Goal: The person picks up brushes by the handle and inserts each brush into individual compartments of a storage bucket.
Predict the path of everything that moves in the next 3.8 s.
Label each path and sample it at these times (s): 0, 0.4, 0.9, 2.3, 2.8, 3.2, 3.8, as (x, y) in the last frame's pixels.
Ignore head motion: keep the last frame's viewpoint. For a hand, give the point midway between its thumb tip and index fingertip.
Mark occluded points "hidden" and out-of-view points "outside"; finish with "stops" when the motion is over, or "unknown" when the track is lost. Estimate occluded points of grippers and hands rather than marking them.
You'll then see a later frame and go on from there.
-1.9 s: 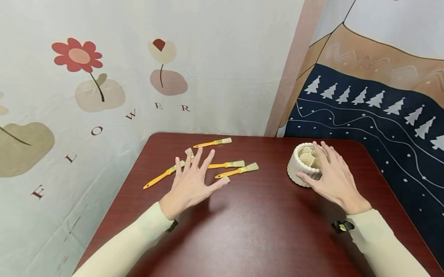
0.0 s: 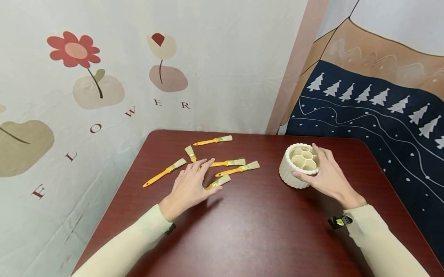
white ribbed compartment bucket: (299, 165) (293, 168) (286, 170) (274, 175) stops
left hand: (212, 174) (210, 177) (215, 180) (233, 171) (237, 169) stops
right hand: (299, 158) (292, 160) (285, 162) (271, 167) (269, 169) stops

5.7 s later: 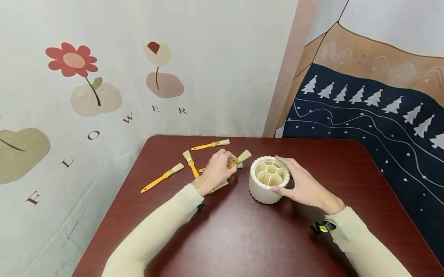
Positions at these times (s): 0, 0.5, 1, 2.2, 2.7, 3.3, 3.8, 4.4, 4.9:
yellow-handled paintbrush: (234, 162) (236, 159) (237, 158) (243, 151) (247, 151) (250, 147) (256, 151) (256, 155) (257, 159)
left hand: (230, 164) (231, 160) (232, 159) (237, 152) (243, 149) (245, 146) (251, 150) (251, 156) (251, 161)

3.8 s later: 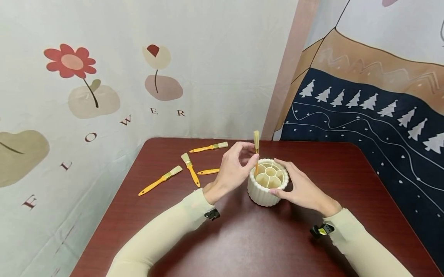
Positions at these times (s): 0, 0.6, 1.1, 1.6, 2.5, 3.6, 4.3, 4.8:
yellow-handled paintbrush: (212, 171) (212, 171) (212, 171) (212, 171) (212, 171) (223, 166) (226, 166) (222, 161)
left hand: (251, 153) (251, 159) (251, 163) (250, 164) (220, 164) (221, 170) (222, 169) (220, 166)

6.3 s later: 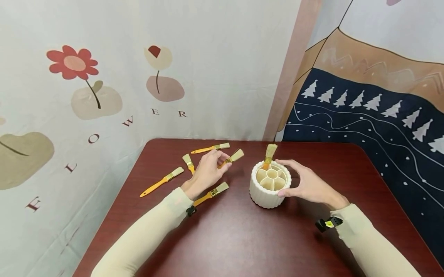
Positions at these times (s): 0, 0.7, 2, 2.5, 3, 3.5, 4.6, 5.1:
yellow-handled paintbrush: (227, 162) (236, 160) (245, 155) (247, 152) (252, 152) (255, 156) (257, 162) (259, 163)
left hand: (224, 162) (232, 162) (240, 152) (240, 149) (245, 149) (249, 153) (251, 161) (252, 164)

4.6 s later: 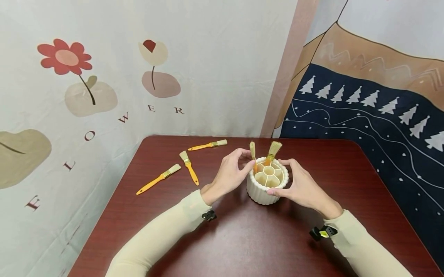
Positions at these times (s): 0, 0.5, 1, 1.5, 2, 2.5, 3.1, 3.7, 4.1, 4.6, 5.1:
left hand: (248, 159) (249, 162) (248, 163) (242, 163) (233, 166) (221, 172) (208, 179) (204, 187) (203, 190) stops

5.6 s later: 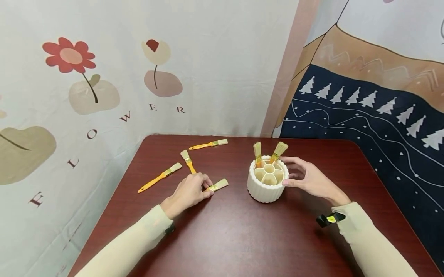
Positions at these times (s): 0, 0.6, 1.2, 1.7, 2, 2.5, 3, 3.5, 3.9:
yellow-handled paintbrush: (210, 189) (214, 187) (217, 181) (221, 175) (224, 172) (230, 168) (239, 165) (248, 162) (255, 156)
left hand: (205, 191) (206, 189) (209, 184) (213, 179) (214, 173) (219, 168) (226, 163) (232, 158) (235, 151)

